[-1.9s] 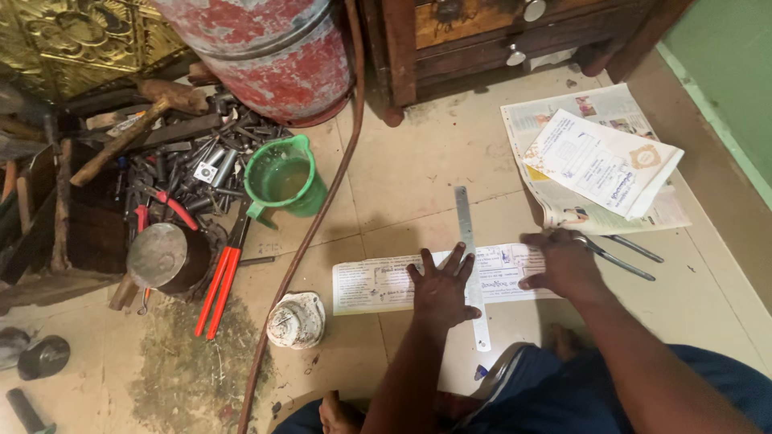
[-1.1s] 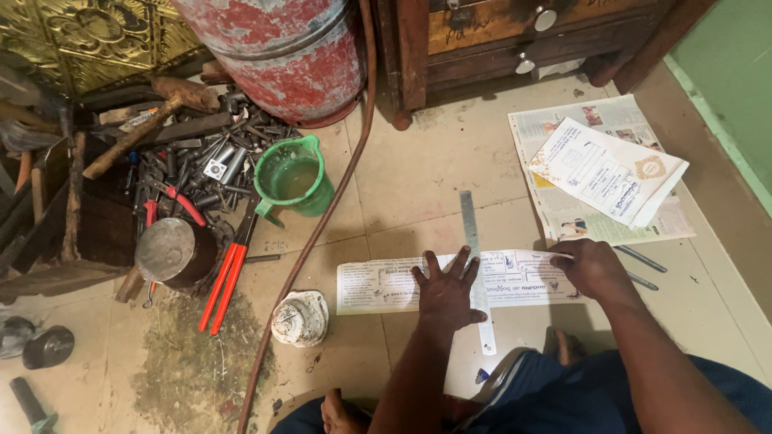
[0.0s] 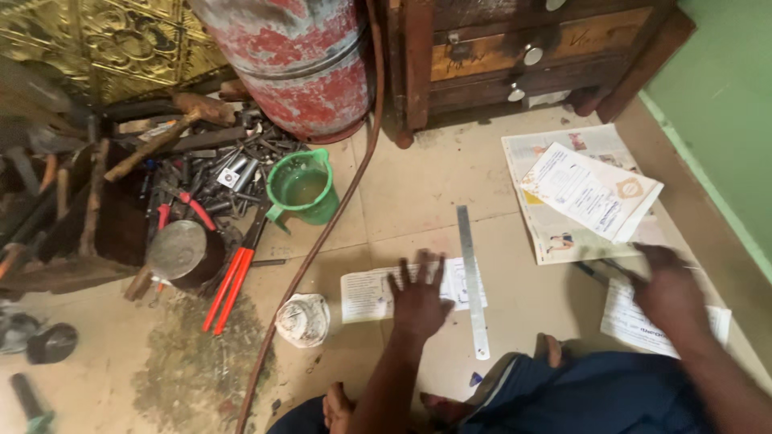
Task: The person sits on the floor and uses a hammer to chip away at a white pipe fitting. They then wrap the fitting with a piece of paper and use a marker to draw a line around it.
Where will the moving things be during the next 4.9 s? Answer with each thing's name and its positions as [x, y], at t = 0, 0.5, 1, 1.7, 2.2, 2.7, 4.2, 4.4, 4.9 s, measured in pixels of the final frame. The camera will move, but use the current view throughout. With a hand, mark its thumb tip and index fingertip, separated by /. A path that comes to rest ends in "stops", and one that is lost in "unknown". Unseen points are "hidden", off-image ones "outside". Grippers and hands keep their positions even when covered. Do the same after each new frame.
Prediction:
long printed paper strip: [410, 291] [416, 292] [417, 299] [473, 258] [514, 256] [462, 314] [436, 322] stops
steel ruler: [473, 282] [501, 267] [516, 256] stops
white plaster-like fitting: [303, 319] [303, 319] [303, 319] [332, 321] [438, 301] stops
left hand: [453, 303]/[441, 253] [437, 335]/[423, 294] [426, 326]/[406, 278] [337, 326]/[332, 299] [458, 314]/[447, 282] [358, 319]/[339, 322] [421, 324]/[388, 319] [425, 324]/[397, 313] [432, 331]/[402, 311]
right hand: [631, 275]/[637, 245] [513, 304]/[497, 286] [474, 306]/[458, 264] [513, 284]/[515, 267] [566, 293]/[571, 267] [529, 329]/[521, 313] [489, 301]/[490, 301] [482, 297]/[488, 299] [468, 283]/[485, 262]

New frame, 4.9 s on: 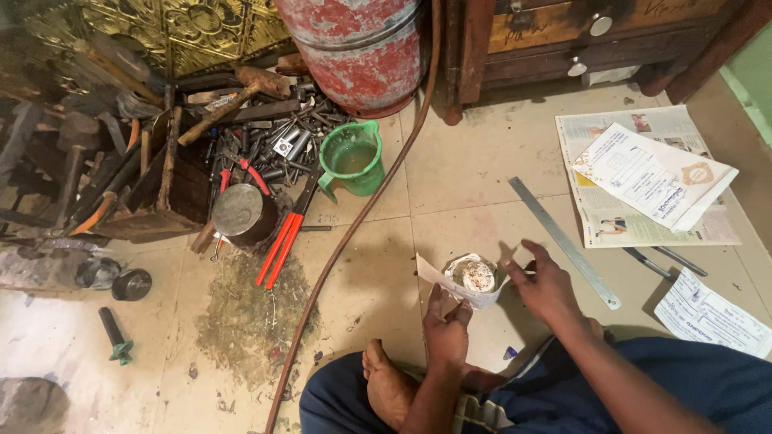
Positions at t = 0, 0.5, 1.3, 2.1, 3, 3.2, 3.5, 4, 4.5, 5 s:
long printed paper strip: [470, 295] [472, 295] [467, 273] [472, 272] [466, 269] [464, 268] [462, 264] [455, 262] [464, 292] [589, 278]
left hand: [466, 306]/[438, 285] [479, 311]/[442, 279] [486, 305]/[438, 260] [498, 307]/[439, 252] [446, 275]/[428, 255] [442, 281]/[430, 251] [447, 272]/[442, 243] [441, 276]/[445, 237] [427, 292]/[435, 289] [407, 267]/[406, 253]
right hand: [508, 262]/[527, 243] [513, 259]/[528, 238] [495, 266]/[485, 258] [491, 252]/[478, 254] [487, 260]/[471, 258] [481, 263]/[469, 258] [478, 274]/[477, 245] [499, 272]/[489, 249] [512, 288]/[513, 286] [611, 259]/[618, 248]

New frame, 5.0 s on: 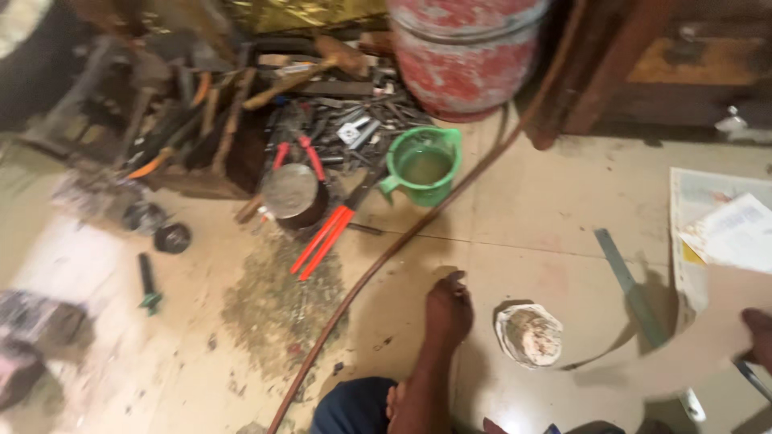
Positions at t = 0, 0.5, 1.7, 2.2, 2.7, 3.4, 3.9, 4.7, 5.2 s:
long printed paper strip: [675, 356] [554, 220] [522, 223] stops
white plaster-like fitting: [530, 334] [530, 334] [530, 334] [530, 334] [530, 334] [530, 334] [523, 330] [552, 355] [560, 364]
small dark hammer: hidden hidden hidden [154, 113] [112, 133] [660, 337] [603, 350] [629, 373] [647, 359]
left hand: [460, 288]/[461, 272] [442, 304]/[441, 280] [170, 142]/[168, 146] [147, 132]/[140, 134] [132, 177]/[120, 190] [519, 344]/[522, 341] [546, 348]/[519, 343] [540, 383]/[522, 338] [565, 398]/[529, 345]
right hand: [704, 337]/[714, 326] [380, 392]/[375, 373] unknown

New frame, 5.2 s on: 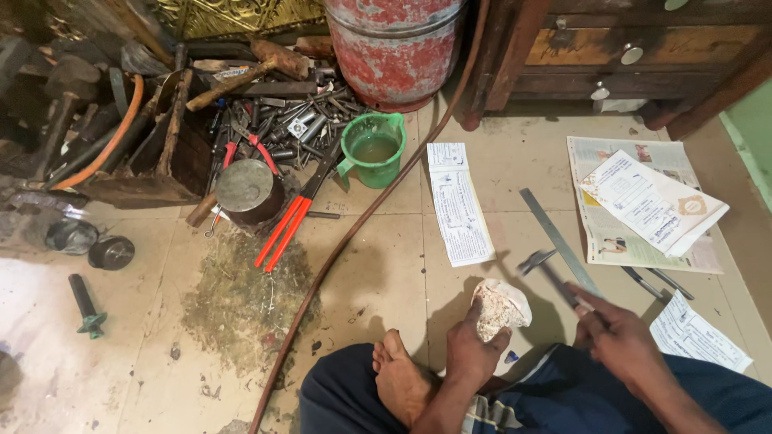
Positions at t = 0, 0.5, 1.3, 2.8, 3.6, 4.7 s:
small dark hammer: [562, 289] [568, 287] [547, 303] [579, 270] [564, 287] [583, 274]
left hand: [508, 331]/[475, 297] [509, 336]/[479, 296] [512, 341]/[488, 295] [511, 347]/[490, 299] [513, 353]/[492, 304] [509, 344]/[491, 292]
right hand: [580, 313]/[570, 295] [575, 312]/[569, 291] [570, 306]/[561, 286] [587, 301]/[578, 280] [587, 314]/[575, 299] [599, 320]/[594, 291]

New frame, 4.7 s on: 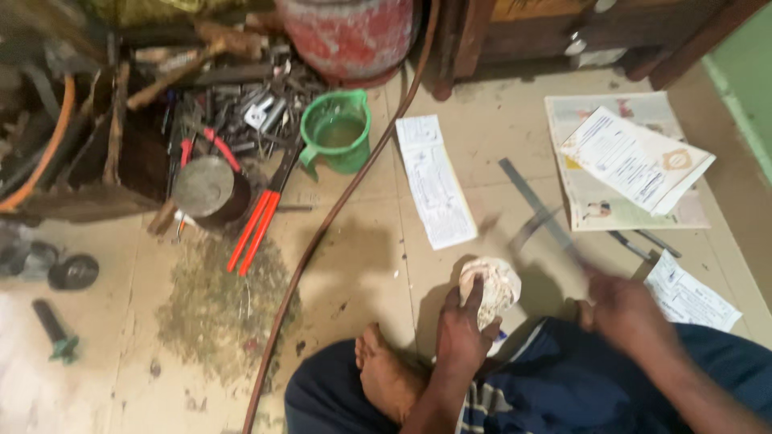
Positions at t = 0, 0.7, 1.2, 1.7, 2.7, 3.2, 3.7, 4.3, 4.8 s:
small dark hammer: [567, 251] [583, 249] [568, 261] [568, 266] [554, 279] [565, 267] [563, 266] [569, 254] [565, 262]
left hand: [497, 328]/[475, 277] [498, 328]/[477, 278] [498, 325]/[477, 276] [500, 322]/[479, 272] [495, 310]/[468, 270] [493, 305]/[465, 269] [492, 306]/[463, 270] [480, 296]/[472, 286] [480, 296]/[476, 289]
right hand: [585, 296]/[579, 267] [590, 287]/[586, 270] [587, 289]/[576, 275] [589, 297]/[578, 283] [575, 295]/[571, 284] [586, 297]/[575, 281] [577, 294]/[568, 271] [573, 294]/[566, 268] [573, 296]/[567, 274]

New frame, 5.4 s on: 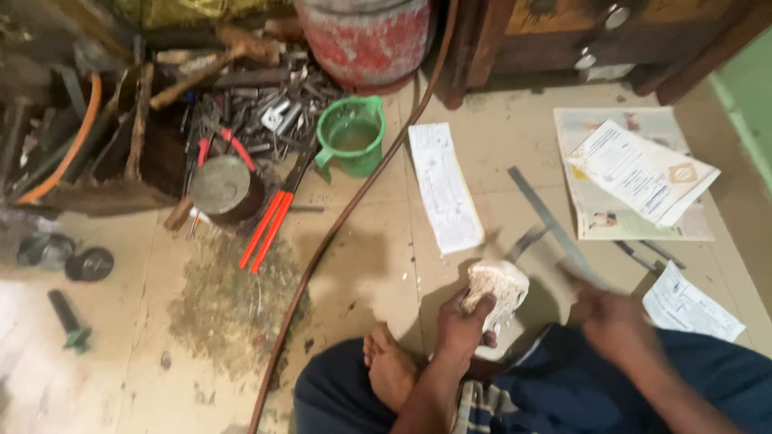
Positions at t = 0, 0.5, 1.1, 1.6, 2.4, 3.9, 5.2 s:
white plaster-like fitting: [497, 291] [502, 282] [482, 290] [477, 270] [471, 276] [473, 269] [471, 283]
small dark hammer: [558, 265] [562, 259] [578, 272] [582, 277] [529, 258] [532, 257] [535, 276]
left hand: [490, 302]/[481, 292] [496, 302]/[484, 290] [496, 317]/[465, 267] [467, 309]/[469, 267] [480, 311]/[463, 270] [486, 312]/[462, 269] [488, 312]/[459, 270]
right hand: [577, 305]/[570, 284] [576, 295]/[569, 277] [591, 289]/[585, 272] [595, 298]/[589, 276] [569, 295]/[536, 253] [551, 291]/[536, 264] [557, 290]/[551, 270]

